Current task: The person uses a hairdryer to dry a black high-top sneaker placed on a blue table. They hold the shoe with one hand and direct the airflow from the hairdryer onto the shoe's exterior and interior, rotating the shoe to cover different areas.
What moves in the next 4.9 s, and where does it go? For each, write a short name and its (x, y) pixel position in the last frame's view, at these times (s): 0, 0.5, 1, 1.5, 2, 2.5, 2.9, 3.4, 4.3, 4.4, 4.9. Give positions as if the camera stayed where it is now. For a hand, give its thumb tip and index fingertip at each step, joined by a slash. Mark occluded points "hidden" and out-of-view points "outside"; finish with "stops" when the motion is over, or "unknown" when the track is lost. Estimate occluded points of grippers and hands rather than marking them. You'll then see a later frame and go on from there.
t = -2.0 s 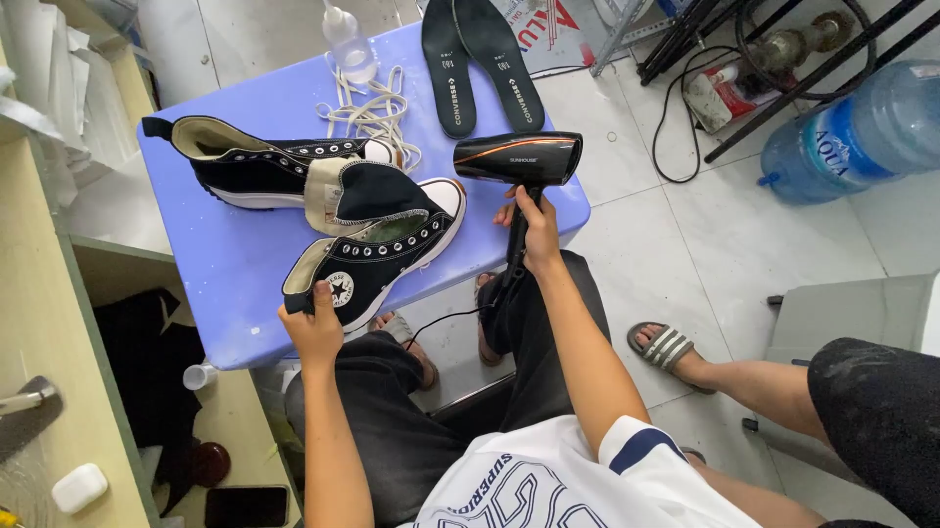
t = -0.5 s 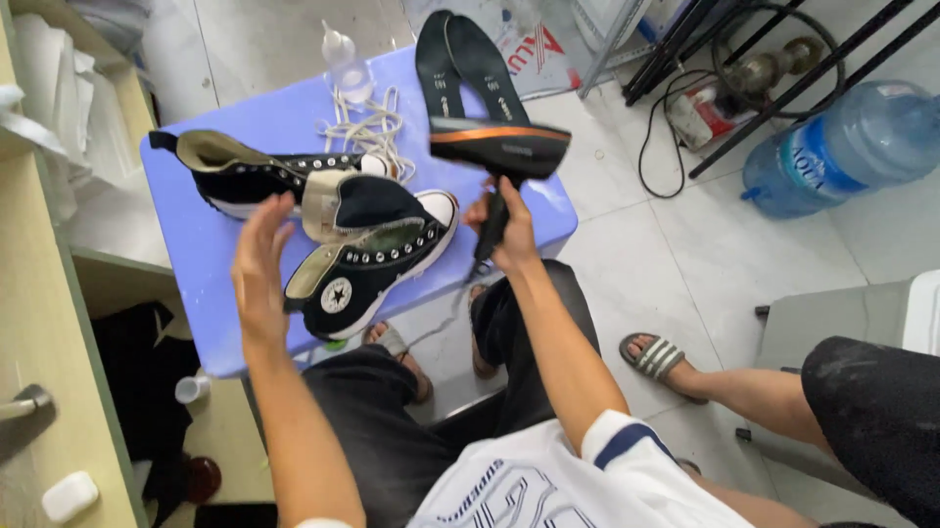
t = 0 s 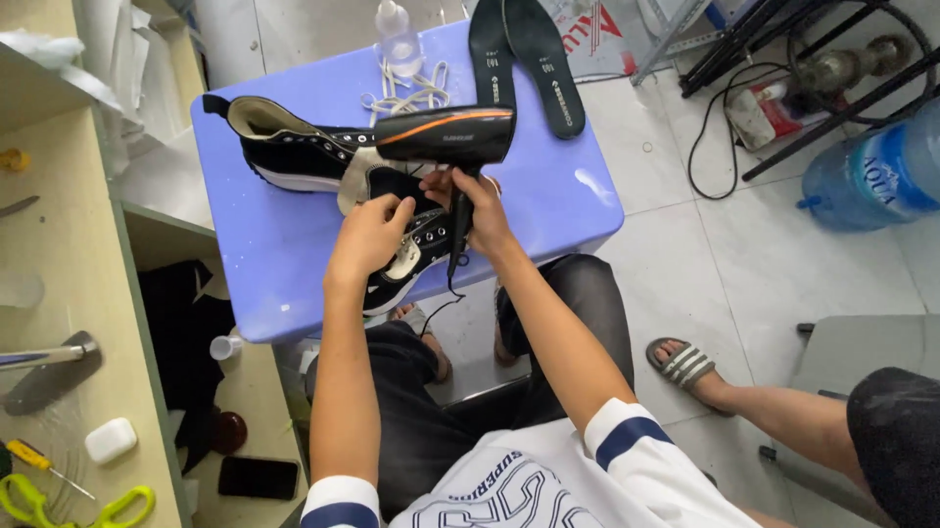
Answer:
black hairdryer with orange stripe: (449, 138) (460, 135) (462, 132) (461, 131) (465, 130) (474, 126) (565, 172) (478, 203) (528, 196) (515, 193) (541, 221)
black high-top sneaker: (411, 246) (417, 244) (419, 249) (415, 250) (418, 248) (417, 244) (395, 234) (385, 241) (389, 240) stops
left hand: (410, 199)/(409, 214) (413, 202)/(410, 218) (409, 203)/(409, 218) (408, 204)/(408, 219) (408, 202)/(408, 217) (369, 198)/(360, 194) (353, 255)/(308, 219) (342, 225)/(362, 241) (336, 226)/(354, 262) stops
right hand: (453, 167)/(444, 181) (464, 163)/(448, 174) (468, 162)/(448, 171) (468, 162)/(448, 168) (472, 158)/(451, 167) (491, 156)/(473, 208) (535, 238)/(563, 199) (490, 251)/(511, 228) (522, 249)/(543, 231) (521, 243)/(538, 228) (534, 274)/(543, 238)

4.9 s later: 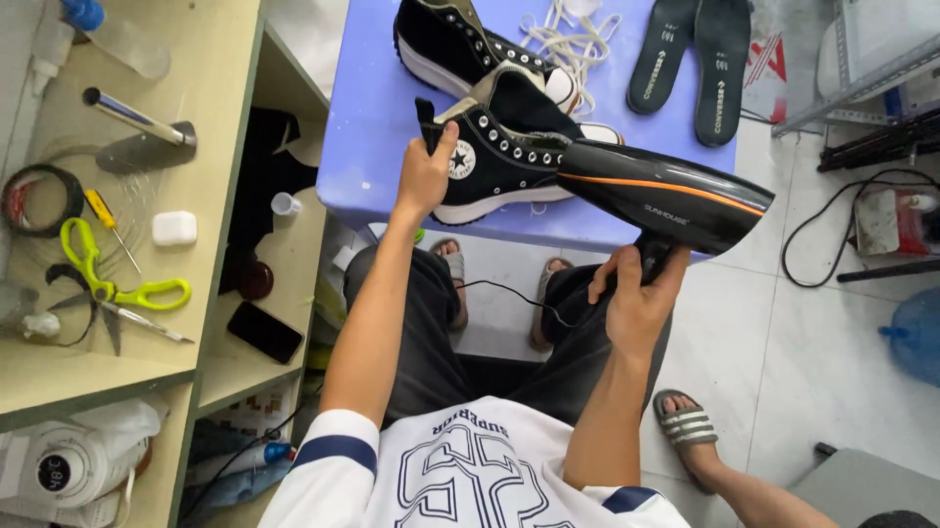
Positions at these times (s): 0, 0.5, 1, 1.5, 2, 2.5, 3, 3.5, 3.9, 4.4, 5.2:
black hairdryer with orange stripe: (668, 198) (656, 200) (645, 205) (640, 199) (645, 200) (609, 195) (628, 185) (658, 193) (727, 241) (667, 240) (656, 253)
black high-top sneaker: (505, 161) (505, 163) (499, 178) (499, 176) (500, 177) (496, 170) (509, 172) (513, 164) (521, 176) (513, 170) (515, 171)
left hand: (453, 127)/(450, 170) (453, 131)/(453, 171) (456, 151)/(453, 186) (458, 152)/(446, 193) (459, 151)/(447, 192) (454, 137)/(448, 176) (462, 139)/(457, 176) (464, 136)/(460, 164) (465, 135)/(441, 176) (460, 148)/(452, 176) (463, 151)/(437, 180)
right hand: (635, 247)/(659, 217) (631, 241)/(650, 212) (621, 252)/(657, 220) (616, 246)/(656, 214) (616, 245)/(644, 212) (589, 251)/(611, 225) (602, 259)/(664, 227) (620, 249)/(654, 244) (695, 298)/(705, 290) (664, 298)/(665, 262) (612, 307)/(629, 293)

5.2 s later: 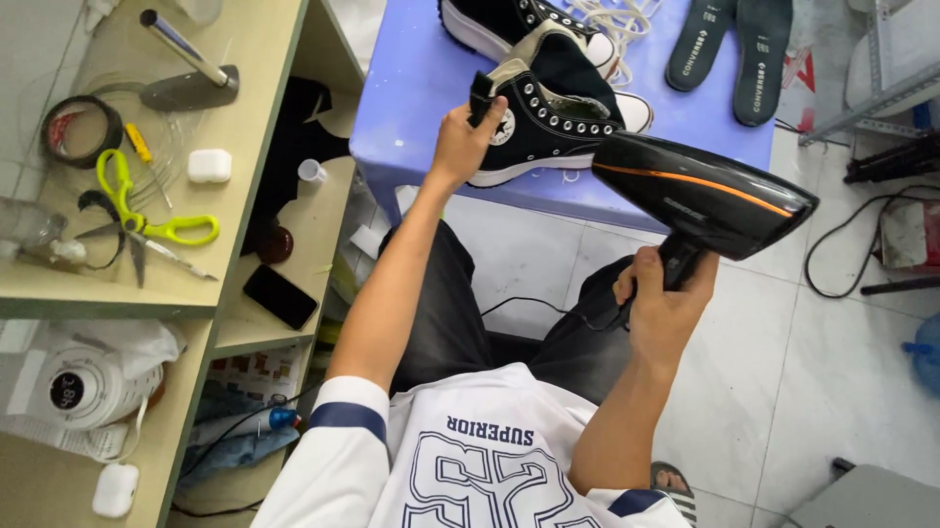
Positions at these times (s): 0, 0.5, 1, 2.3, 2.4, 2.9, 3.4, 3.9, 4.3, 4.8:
black hairdryer with orange stripe: (701, 195) (726, 202) (725, 207) (699, 193) (688, 186) (688, 171) (666, 118) (684, 152) (658, 145) (637, 133)
black high-top sneaker: (552, 125) (546, 126) (553, 125) (513, 142) (518, 146) (507, 159) (476, 193) (492, 133) (490, 120) (483, 135)
left hand: (502, 100)/(473, 131) (497, 97)/(485, 139) (503, 102)/(477, 136) (462, 86)/(469, 27) (484, 65)/(462, 78) (429, 140)/(403, 95) (455, 149)/(480, 109) (517, 52)/(504, 54) (493, 211)/(470, 154) (391, 127)/(377, 131)
right hand: (650, 252)/(668, 238) (674, 255)/(692, 242) (674, 255)/(691, 248) (659, 250)/(664, 232) (640, 235)/(664, 222) (635, 238)/(666, 217) (637, 200)/(649, 168) (635, 211)/(655, 212) (612, 203)/(624, 186) (606, 190)/(619, 165)

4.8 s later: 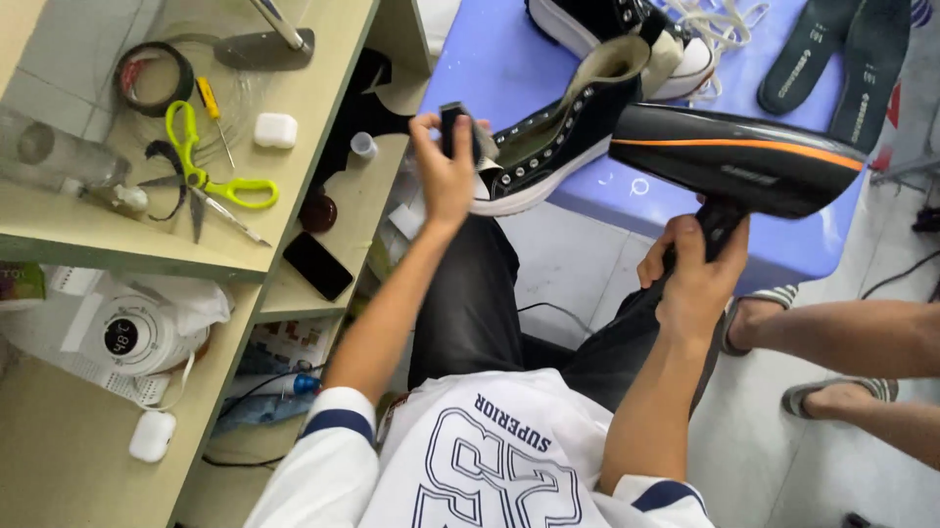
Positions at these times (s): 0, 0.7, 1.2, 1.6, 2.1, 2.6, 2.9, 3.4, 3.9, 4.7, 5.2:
black hairdryer with orange stripe: (734, 161) (716, 196) (766, 216) (742, 211) (749, 200) (734, 174) (727, 168) (736, 171) (752, 171) (748, 176) (742, 186)
black high-top sneaker: (558, 138) (558, 148) (570, 129) (563, 126) (562, 113) (558, 103) stops
left hand: (466, 118)/(450, 120) (473, 79)/(445, 96) (517, 137)/(498, 109) (507, 107)/(490, 107) (503, 90)/(493, 95) (503, 81)/(489, 96) stops
right hand: (688, 216)/(706, 192) (665, 241)/(680, 243) (696, 262)/(707, 264) (676, 260)/(700, 263) (682, 251)/(705, 253) (679, 233)/(696, 231) (672, 228)/(691, 221) (667, 225)/(694, 221) (688, 222)/(712, 207) (676, 229)/(700, 226) (672, 238)/(697, 234)

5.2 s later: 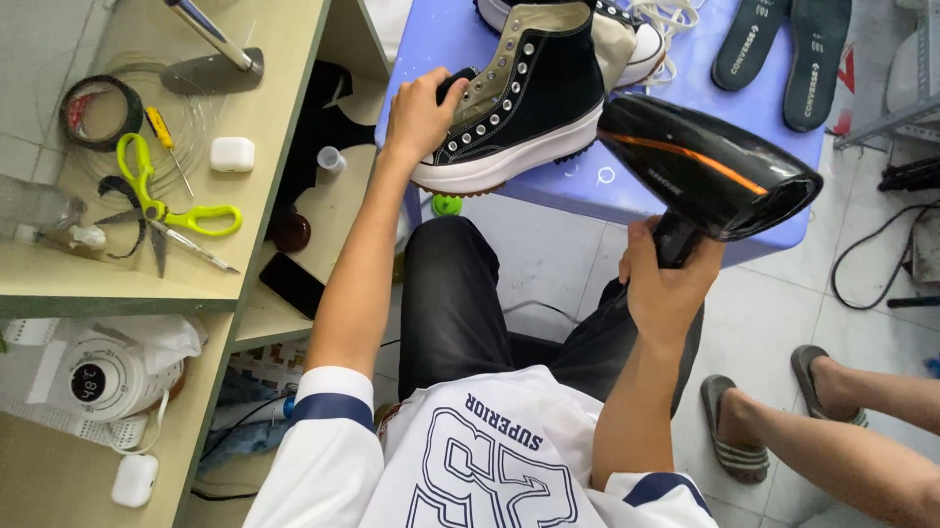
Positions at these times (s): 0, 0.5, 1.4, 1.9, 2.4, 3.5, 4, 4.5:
black hairdryer with orange stripe: (705, 167) (697, 160) (726, 160) (754, 138) (715, 139) (719, 150) (736, 144) (743, 137)
right hand: (643, 225)/(667, 219) (655, 216)/(660, 220) (676, 220)/(684, 200) (679, 201)/(707, 194) (643, 198)/(670, 201) (658, 212)/(684, 200) (674, 207)/(697, 192) (695, 200)/(699, 178)

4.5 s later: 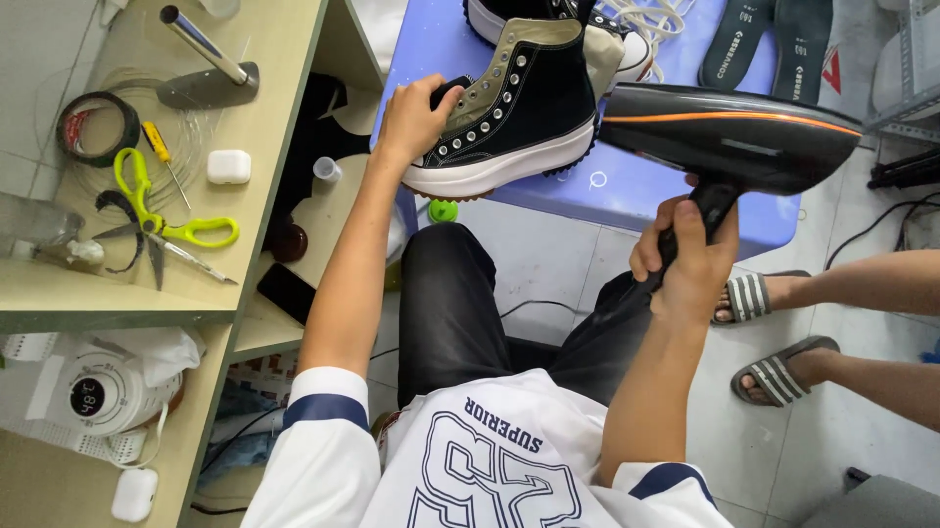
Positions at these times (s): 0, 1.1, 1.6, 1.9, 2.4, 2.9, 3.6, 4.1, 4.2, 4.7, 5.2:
black hairdryer with orange stripe: (728, 139) (659, 140) (683, 134) (681, 149) (674, 181) (680, 185) (659, 201) (629, 216) (666, 206) (809, 225) (807, 226)
black high-top sneaker: (513, 111) (509, 108) (512, 126) (510, 148) (510, 146) (514, 146) (519, 148) stops
left hand: (460, 89)/(436, 111) (461, 85)/(438, 106) (478, 95)/(494, 108) (518, 159)/(502, 148) (539, 93)/(507, 128) (533, 93)/(547, 105) (537, 116)/(532, 117) (532, 96)/(532, 112) (546, 97)/(557, 106) (546, 83)/(510, 112) (551, 89)/(512, 118)
right hand: (684, 202)/(688, 179) (622, 203)/(637, 200) (628, 199)/(657, 190) (629, 207)/(650, 214) (631, 230)/(648, 225) (634, 237)/(651, 232) (624, 259)/(640, 264) (593, 265)/(612, 274) (622, 252)/(632, 264) (750, 267)/(752, 268) (738, 269)/(772, 254)

